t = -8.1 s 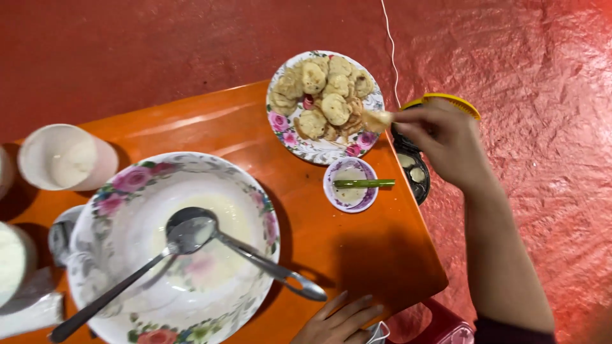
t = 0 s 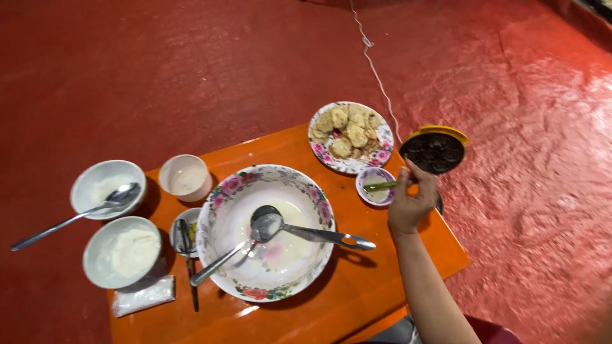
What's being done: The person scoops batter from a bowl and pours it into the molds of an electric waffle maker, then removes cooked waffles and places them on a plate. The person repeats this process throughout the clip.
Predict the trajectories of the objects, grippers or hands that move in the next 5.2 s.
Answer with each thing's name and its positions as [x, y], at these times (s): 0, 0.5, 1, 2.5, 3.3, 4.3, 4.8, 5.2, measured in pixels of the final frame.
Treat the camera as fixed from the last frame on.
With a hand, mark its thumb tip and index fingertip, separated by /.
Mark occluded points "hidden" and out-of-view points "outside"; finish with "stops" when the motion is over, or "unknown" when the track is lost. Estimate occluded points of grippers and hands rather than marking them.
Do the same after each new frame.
metal spoon: [235, 250] [235, 250] [235, 250] [226, 215] [244, 222] [256, 227] stops
long metal ladle: [308, 233] [308, 233] [308, 233] [313, 197] [328, 172] [311, 208] stops
thin wooden toothpick: [402, 159] [413, 158] [356, 158] hidden hidden hidden hidden hidden
right hand: [404, 168]/[409, 161] [409, 167]/[415, 160] [370, 169]/[374, 170] [334, 181]/[323, 183] [346, 147]/[335, 152] [503, 190]/[509, 183] [468, 198]/[461, 194] [459, 199]/[450, 197]

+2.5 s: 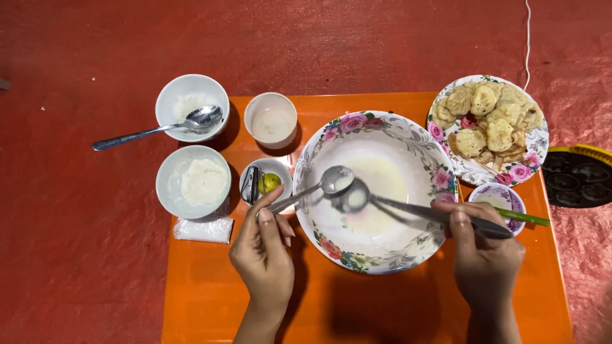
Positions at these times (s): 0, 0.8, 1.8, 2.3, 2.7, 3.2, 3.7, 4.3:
metal spoon: [304, 193] [318, 203] [328, 205] stops
long metal ladle: [413, 209] [446, 184] [397, 213] stops
left hand: [266, 213]/[280, 190] [274, 218]/[295, 217] unknown
right hand: [460, 211]/[442, 206] [505, 174]/[478, 169] outside [600, 262]/[590, 253] [573, 248]/[561, 241] [555, 231]/[548, 228] [550, 226]/[541, 228] [553, 225]/[548, 226]

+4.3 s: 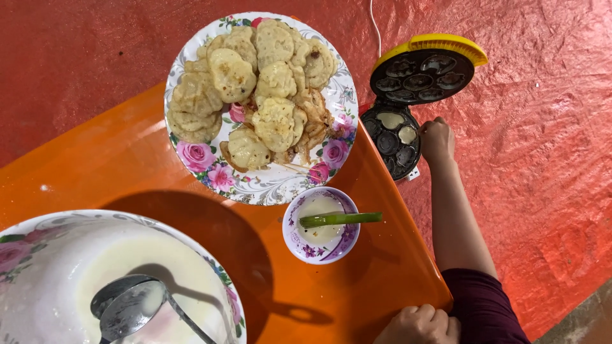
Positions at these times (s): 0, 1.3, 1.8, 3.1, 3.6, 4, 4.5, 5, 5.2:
right hand: [423, 134]/[420, 135] [413, 141]/[406, 140] [415, 147]/[407, 146] [417, 143]/[411, 143] [415, 145]/[408, 143] [417, 145]/[411, 144] [421, 149]/[415, 147] [417, 146]/[415, 145] [418, 143]/[412, 146]

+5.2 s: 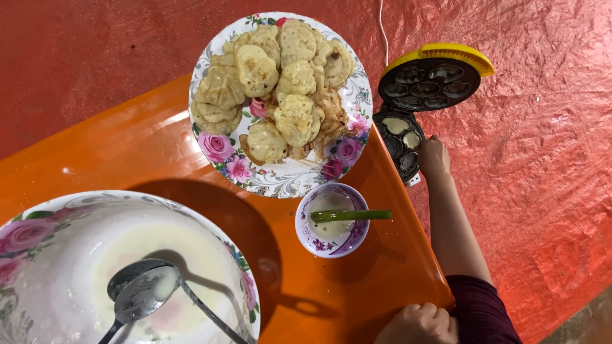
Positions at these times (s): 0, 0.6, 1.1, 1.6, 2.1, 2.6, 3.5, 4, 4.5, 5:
small golden waffle: [410, 140] [410, 140] [410, 140] [412, 139] [413, 140] [415, 139] [412, 142] [420, 147] [476, 110] [289, 124]
left hand: [438, 319]/[440, 335] [436, 320]/[439, 335] [436, 317]/[439, 336] [436, 319]/[438, 337] [433, 314]/[437, 332] [437, 313]/[439, 332] [435, 313]/[437, 331] [437, 317]/[439, 335] [455, 322]/[447, 324] [459, 342]/[448, 339]
right hand: [423, 149]/[417, 151] [422, 152]/[421, 148] [422, 154]/[418, 150] [422, 150]/[421, 148] [423, 145]/[424, 144] [431, 147]/[426, 146] [421, 155]/[417, 156] [429, 159]/[427, 154] [490, 138]/[487, 124] [314, 150]/[308, 133]

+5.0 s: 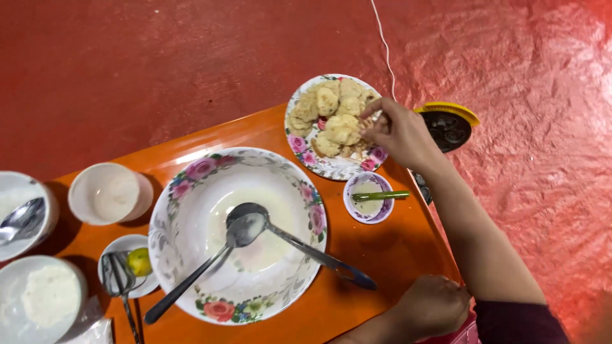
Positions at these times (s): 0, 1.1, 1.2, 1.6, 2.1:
left hand: [464, 300]/[456, 301] [457, 291]/[452, 297] [453, 291]/[451, 297] [450, 285]/[448, 299] [450, 284]/[450, 298]
right hand: [364, 134]/[361, 125] [444, 183]/[437, 180] [436, 185]/[428, 182] [426, 174]/[423, 176] [427, 177]/[423, 176]

